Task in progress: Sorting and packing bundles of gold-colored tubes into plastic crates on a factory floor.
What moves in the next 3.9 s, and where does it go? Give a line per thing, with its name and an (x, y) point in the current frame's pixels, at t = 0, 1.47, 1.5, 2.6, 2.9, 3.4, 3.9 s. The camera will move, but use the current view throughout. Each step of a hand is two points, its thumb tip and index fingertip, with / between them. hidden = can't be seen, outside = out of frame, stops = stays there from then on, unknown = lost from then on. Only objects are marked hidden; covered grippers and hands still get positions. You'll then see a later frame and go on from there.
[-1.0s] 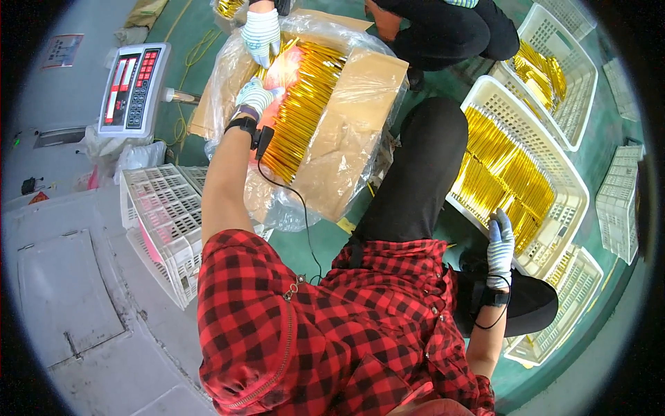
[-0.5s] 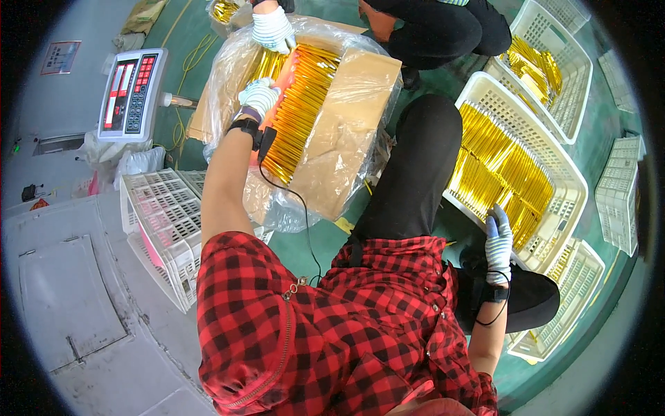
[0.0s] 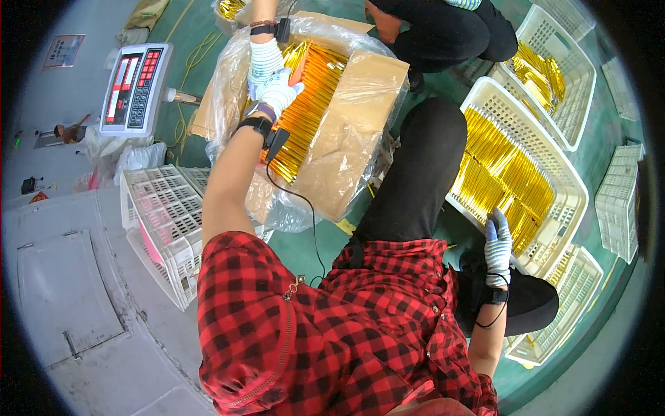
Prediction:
orange-pink divider sheet: (284, 94) (284, 110) stops
left hand: (298, 82)/(291, 73) (506, 174)/(511, 169) (495, 171)/(502, 165) (487, 163)/(483, 154) (495, 166)/(489, 147) (496, 169)/(489, 141) (504, 168)/(492, 147)
right hand: (489, 224)/(494, 210) (464, 226)/(471, 218) (462, 225)/(470, 217) (524, 201)/(532, 205) (524, 207)/(538, 221) (515, 182)/(526, 180) (508, 173)/(528, 179)

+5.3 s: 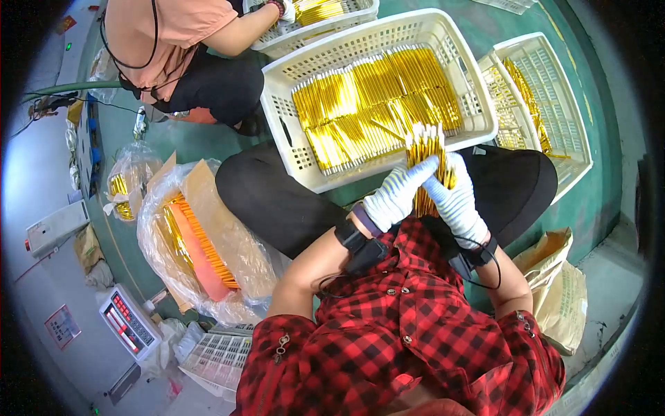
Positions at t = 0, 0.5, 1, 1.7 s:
bundle of gold tubes: (427, 170) (386, 212) (388, 194) (387, 193)
left hand: (430, 164)/(436, 148) (382, 205)/(389, 193) (369, 196)/(380, 179) (364, 208)/(376, 190)
right hand: (423, 176)/(430, 155) (389, 214)/(378, 198) (408, 182)/(398, 184) (398, 184)/(386, 179)

